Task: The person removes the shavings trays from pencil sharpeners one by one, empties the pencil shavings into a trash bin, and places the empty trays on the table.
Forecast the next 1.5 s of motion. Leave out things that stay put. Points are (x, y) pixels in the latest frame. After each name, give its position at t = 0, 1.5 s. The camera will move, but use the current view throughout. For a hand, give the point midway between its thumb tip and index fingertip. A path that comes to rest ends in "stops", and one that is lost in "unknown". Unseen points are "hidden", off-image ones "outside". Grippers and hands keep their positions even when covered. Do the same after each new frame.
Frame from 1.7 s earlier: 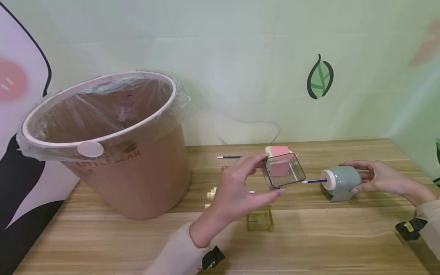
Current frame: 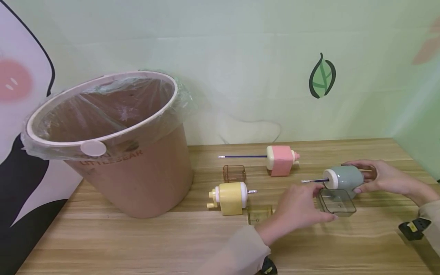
left hand: (319, 198) (316, 209)

